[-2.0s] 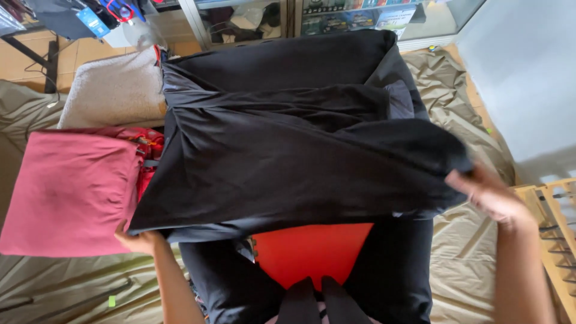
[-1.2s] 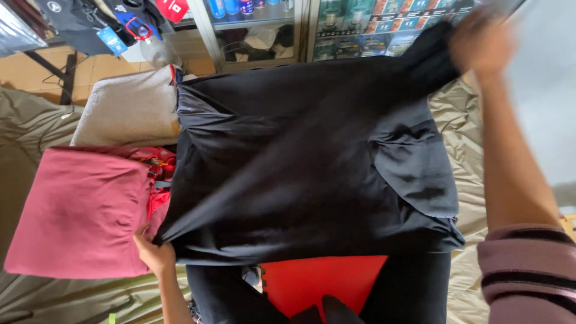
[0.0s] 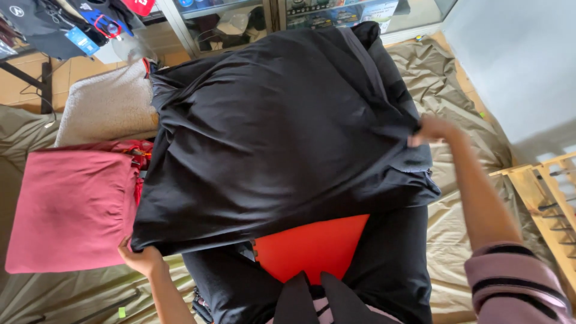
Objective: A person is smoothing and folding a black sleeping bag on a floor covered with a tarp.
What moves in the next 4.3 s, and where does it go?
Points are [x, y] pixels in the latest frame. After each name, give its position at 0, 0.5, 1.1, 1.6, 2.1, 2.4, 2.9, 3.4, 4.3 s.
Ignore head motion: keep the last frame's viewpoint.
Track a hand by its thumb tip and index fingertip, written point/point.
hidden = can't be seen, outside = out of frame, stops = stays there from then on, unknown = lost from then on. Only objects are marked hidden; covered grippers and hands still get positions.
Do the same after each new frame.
black fabric sleeping bag: [281, 140] [286, 138] [292, 138] [294, 143] [293, 140] [299, 160] [292, 169] [297, 165] [292, 146]
left hand: [139, 246]/[128, 237] [144, 248]/[130, 239] [138, 245]/[136, 246] [145, 243]/[145, 240] [160, 227]/[165, 226] [145, 273]/[146, 271] [191, 236]/[180, 227] [213, 195]/[212, 188] [194, 153]/[193, 137]
right hand: [410, 143]/[417, 135] [441, 153]/[438, 156] [435, 175]/[442, 187] [438, 183]/[452, 179] [430, 171]/[433, 172] [456, 193]/[460, 193] [407, 173]/[416, 161] [341, 148]/[346, 150] [337, 56]/[343, 55]

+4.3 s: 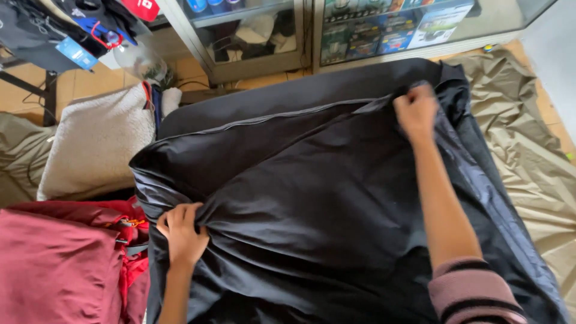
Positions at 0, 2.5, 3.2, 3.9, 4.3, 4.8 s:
black fabric sleeping bag: [333, 229] [324, 217] [305, 211] [305, 205] [312, 202] [318, 216]
left hand: [202, 229]/[201, 208] [141, 162]/[139, 152] [98, 149]/[101, 130] [118, 115]/[111, 116] [138, 127]/[128, 117] [258, 199]/[255, 178]
right hand: [403, 98]/[411, 97] [464, 75]/[470, 77] [459, 89]/[471, 90] [476, 69]/[488, 72] [481, 64]/[475, 68] [420, 158]/[430, 139]

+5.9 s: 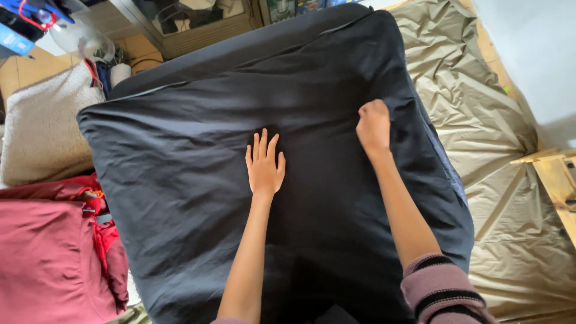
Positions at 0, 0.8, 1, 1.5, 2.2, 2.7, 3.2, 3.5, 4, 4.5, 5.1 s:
black fabric sleeping bag: [279, 184] [279, 184] [279, 184] [279, 184] [284, 183] [290, 186] [290, 187] [288, 190] [271, 186] [269, 171] [267, 178]
left hand: [280, 154]/[277, 136] [280, 152]/[276, 134] [278, 152]/[274, 135] [279, 154]/[274, 136] [249, 233]/[243, 214] [163, 316]/[169, 306] outside outside [51, 312]/[67, 302] [91, 263]/[94, 266] [105, 321]/[110, 323]
right hand: [366, 110]/[365, 113] [308, 111]/[305, 104] [306, 114]/[306, 108] [343, 98]/[344, 100] [330, 210]/[328, 192] [454, 229]/[454, 221] [454, 256]/[445, 244] [463, 262]/[457, 250] [513, 190]/[533, 180] [446, 178]/[453, 144] [473, 200]/[468, 204]

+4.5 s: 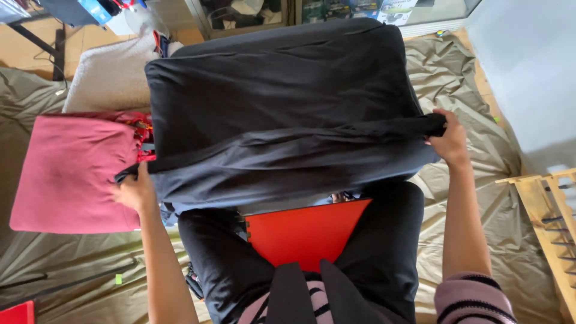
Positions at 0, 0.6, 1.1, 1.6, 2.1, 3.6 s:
black fabric sleeping bag: [288, 126] [285, 129] [286, 146] [296, 141] [297, 134] [290, 133]
left hand: [139, 162]/[137, 170] [141, 208]/[143, 211] [98, 188]/[103, 180] [142, 129]/[141, 118] [150, 103]/[149, 86] [139, 179]/[138, 188]
right hand: [427, 136]/[434, 109] [446, 155]/[443, 161] [480, 126]/[488, 119] [429, 78]/[435, 75] [418, 56]/[423, 57] [435, 127]/[442, 144]

